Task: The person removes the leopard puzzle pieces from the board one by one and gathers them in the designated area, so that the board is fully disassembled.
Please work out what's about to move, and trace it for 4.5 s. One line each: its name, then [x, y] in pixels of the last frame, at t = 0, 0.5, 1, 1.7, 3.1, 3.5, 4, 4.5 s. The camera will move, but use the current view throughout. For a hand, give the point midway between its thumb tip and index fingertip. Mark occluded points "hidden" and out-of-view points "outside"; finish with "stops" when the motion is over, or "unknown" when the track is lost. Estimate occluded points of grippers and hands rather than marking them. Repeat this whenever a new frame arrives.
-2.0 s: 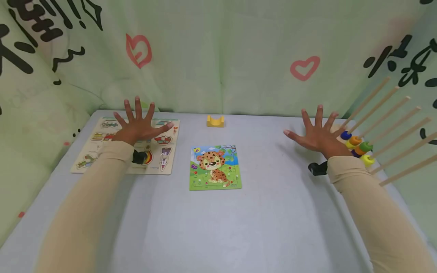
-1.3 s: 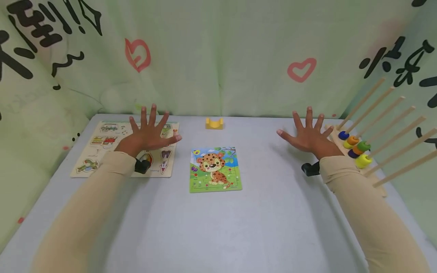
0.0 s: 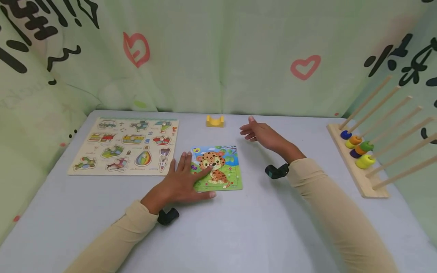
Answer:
right hand: [249, 125] [228, 130] [213, 134] [205, 135] [202, 138] [200, 140] [202, 148] [207, 141]

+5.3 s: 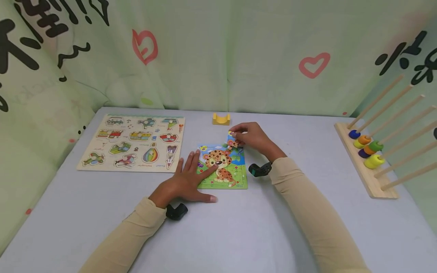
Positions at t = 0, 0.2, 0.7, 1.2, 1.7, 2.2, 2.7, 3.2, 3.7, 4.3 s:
jigsaw piece with yellow bird and leopard ear: [233, 140] [239, 139] [258, 142] [259, 146] [259, 148] [259, 148] [259, 148] [259, 148] [259, 148] hidden
right hand: [238, 133] [243, 133] [262, 136] [262, 141] [262, 143] [262, 143] [261, 142] [261, 135] [252, 128] [237, 130]

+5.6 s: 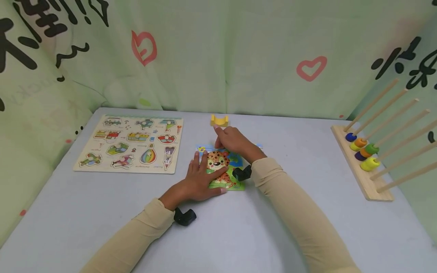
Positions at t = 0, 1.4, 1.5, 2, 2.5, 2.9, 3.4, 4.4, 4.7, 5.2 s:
jigsaw piece with spotted leopard forehead: [219, 152] [218, 153] [219, 153] [220, 151] [224, 149] [237, 144] [249, 144] [272, 148] stops
right hand: [221, 138] [220, 147] [221, 148] [223, 146] [229, 142] [241, 138] [253, 138] [275, 143] stops

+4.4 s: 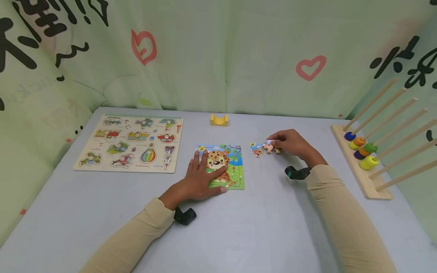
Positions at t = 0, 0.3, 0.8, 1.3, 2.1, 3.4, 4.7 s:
right hand: [275, 142] [276, 144] [277, 144] [277, 146] [283, 133] [246, 136] [230, 139]

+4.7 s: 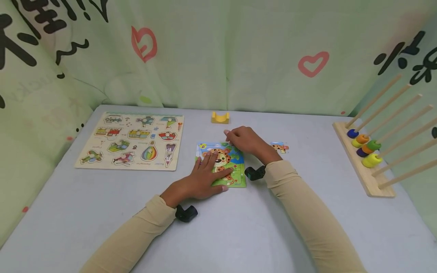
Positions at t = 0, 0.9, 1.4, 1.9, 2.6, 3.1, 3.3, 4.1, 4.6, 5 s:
jigsaw piece with blue sky and green leaves: [236, 154] [234, 152] [236, 151] [247, 149] [269, 148] [290, 148] [295, 150] [299, 149] stops
right hand: [232, 137] [234, 144] [239, 143] [251, 140] [272, 139] [291, 139] [297, 141] [300, 142] [301, 139] [292, 129]

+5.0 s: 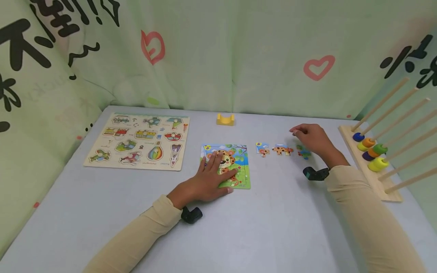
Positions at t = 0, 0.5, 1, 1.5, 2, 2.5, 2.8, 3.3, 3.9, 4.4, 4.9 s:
jigsaw piece with flowers and leopard cheek: hidden [210, 164] [210, 164] [210, 164] [210, 164] [210, 164] [210, 164] [210, 164] [210, 162] [212, 160] [219, 153]
left hand: [240, 178] [234, 179] [231, 179] [231, 182] unknown
right hand: [296, 131] [281, 132] [261, 136] [243, 137] [227, 138] [219, 142] [217, 143] [214, 147] [213, 155] [215, 154] [221, 146]

